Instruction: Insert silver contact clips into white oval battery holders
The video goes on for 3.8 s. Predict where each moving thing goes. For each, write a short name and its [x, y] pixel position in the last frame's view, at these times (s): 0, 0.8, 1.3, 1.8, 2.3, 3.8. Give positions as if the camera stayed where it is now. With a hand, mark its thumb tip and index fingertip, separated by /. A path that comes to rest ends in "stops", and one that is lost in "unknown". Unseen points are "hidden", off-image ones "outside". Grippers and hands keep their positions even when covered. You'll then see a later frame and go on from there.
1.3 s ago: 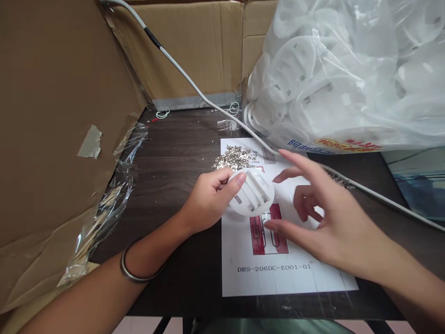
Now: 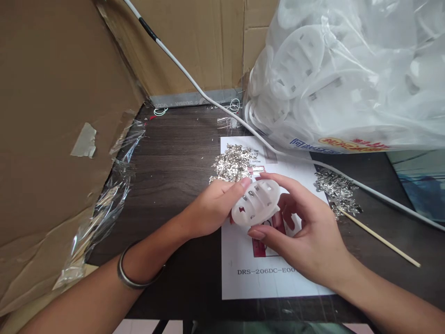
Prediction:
white oval battery holder: [256, 202] [267, 222] [270, 209] stops
left hand: [254, 177]/[241, 217] [255, 221]/[251, 235] [266, 219]/[249, 226] [262, 220]/[250, 232] [254, 217]/[252, 237] [268, 199]/[255, 202]
right hand: [240, 227]/[254, 180] [277, 258]/[243, 188] [285, 219]/[240, 184] [287, 220]/[239, 187] [284, 218]/[240, 190] [268, 223]/[263, 163]

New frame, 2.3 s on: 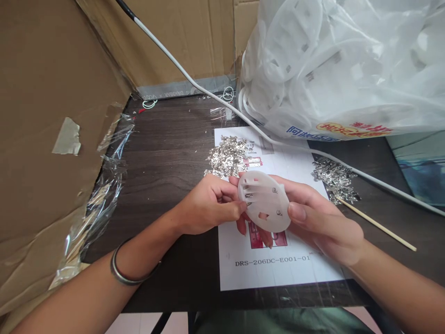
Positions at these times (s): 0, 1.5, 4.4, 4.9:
white oval battery holder: [264, 201] [265, 200] hidden [231, 160]
left hand: [249, 210]/[247, 230] [262, 190]/[249, 194] unknown
right hand: [278, 210]/[234, 183] [263, 215]/[257, 153] [287, 205]/[279, 206] [246, 196]/[245, 202]

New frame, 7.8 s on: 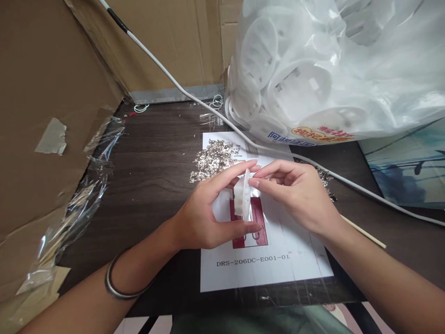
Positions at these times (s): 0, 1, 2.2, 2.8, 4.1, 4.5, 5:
white oval battery holder: [243, 195] [241, 181] [221, 139] [225, 147] [224, 155] stops
silver contact clip: [250, 179] [248, 171] [226, 134] [230, 140] [232, 144] stops
left hand: [259, 237]/[263, 162] [250, 223]/[255, 149] [234, 167]/[230, 109] [238, 178]/[235, 115] [239, 192]/[236, 121] [239, 193]/[236, 120] [237, 197]/[241, 124]
right hand: [242, 183]/[252, 182] [245, 170]/[251, 176] [227, 132]/[221, 130] [232, 139]/[225, 139] [234, 142]/[224, 148] [232, 144]/[231, 151] [232, 149]/[225, 156]

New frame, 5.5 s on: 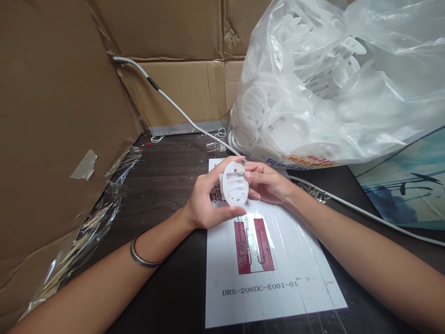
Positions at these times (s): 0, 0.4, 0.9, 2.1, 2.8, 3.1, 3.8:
white oval battery holder: [234, 184] [235, 188] [235, 193] [233, 179] [228, 176] [222, 178] [225, 182]
thin wooden stick: hidden hidden hidden [359, 241] [270, 204] [246, 174] [244, 180]
left hand: [247, 221]/[249, 157] [244, 228]/[251, 164] [248, 234]/[254, 171] [253, 201]/[233, 163] [247, 195]/[232, 158] [239, 183]/[234, 163] [245, 182]/[240, 176]
right hand: [242, 175]/[237, 180] [246, 180]/[243, 184] [243, 185]/[249, 185] [332, 227]/[342, 228] [258, 193]/[264, 193] [244, 179]/[251, 184] [242, 185]/[255, 190]

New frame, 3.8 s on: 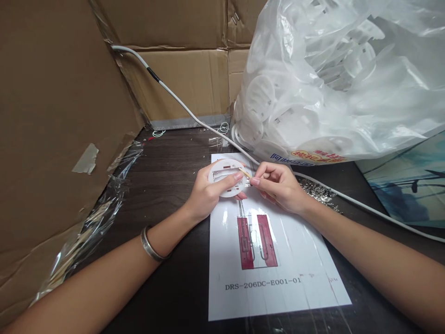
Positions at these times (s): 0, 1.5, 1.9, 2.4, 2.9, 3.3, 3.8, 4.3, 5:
white oval battery holder: [229, 177] [241, 178] [246, 188] [238, 185] [234, 184] [232, 183] [231, 184] hidden hidden
thin wooden stick: [248, 175] [273, 179] [270, 193] [291, 166] [282, 169] [280, 168] [279, 168] [277, 169] [274, 171]
left hand: [249, 177]/[243, 171] [248, 181]/[245, 164] [260, 206]/[251, 170] [240, 164]/[238, 173] [221, 154]/[247, 191] [224, 153]/[251, 182] [219, 153]/[252, 179] unknown
right hand: [246, 180]/[259, 186] [246, 174]/[254, 161] [241, 189]/[250, 169] [259, 158]/[251, 163] [251, 169]/[251, 175] [251, 167]/[250, 173] [248, 168]/[247, 175] [242, 174]/[245, 176] [240, 173]/[242, 175]

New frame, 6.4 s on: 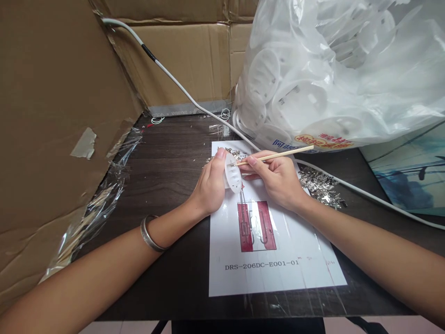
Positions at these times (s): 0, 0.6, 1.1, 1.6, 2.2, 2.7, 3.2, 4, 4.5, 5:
white oval battery holder: [232, 173] [233, 174] [233, 174] [233, 174] [234, 173] [237, 171] [234, 175] [233, 191] [203, 164] [188, 157]
thin wooden stick: [276, 155] [276, 156] [276, 156] [275, 156] [276, 155] [276, 157] [292, 156] [274, 172] [275, 176] [252, 202]
right hand: [243, 156]/[242, 163] [243, 156]/[244, 164] [243, 155]/[244, 164] [240, 158]/[242, 166] [240, 160]/[243, 165] [240, 159]/[239, 164] [255, 146]/[247, 153] [231, 183]/[231, 179] [246, 157]/[236, 170] [236, 187]/[234, 197]

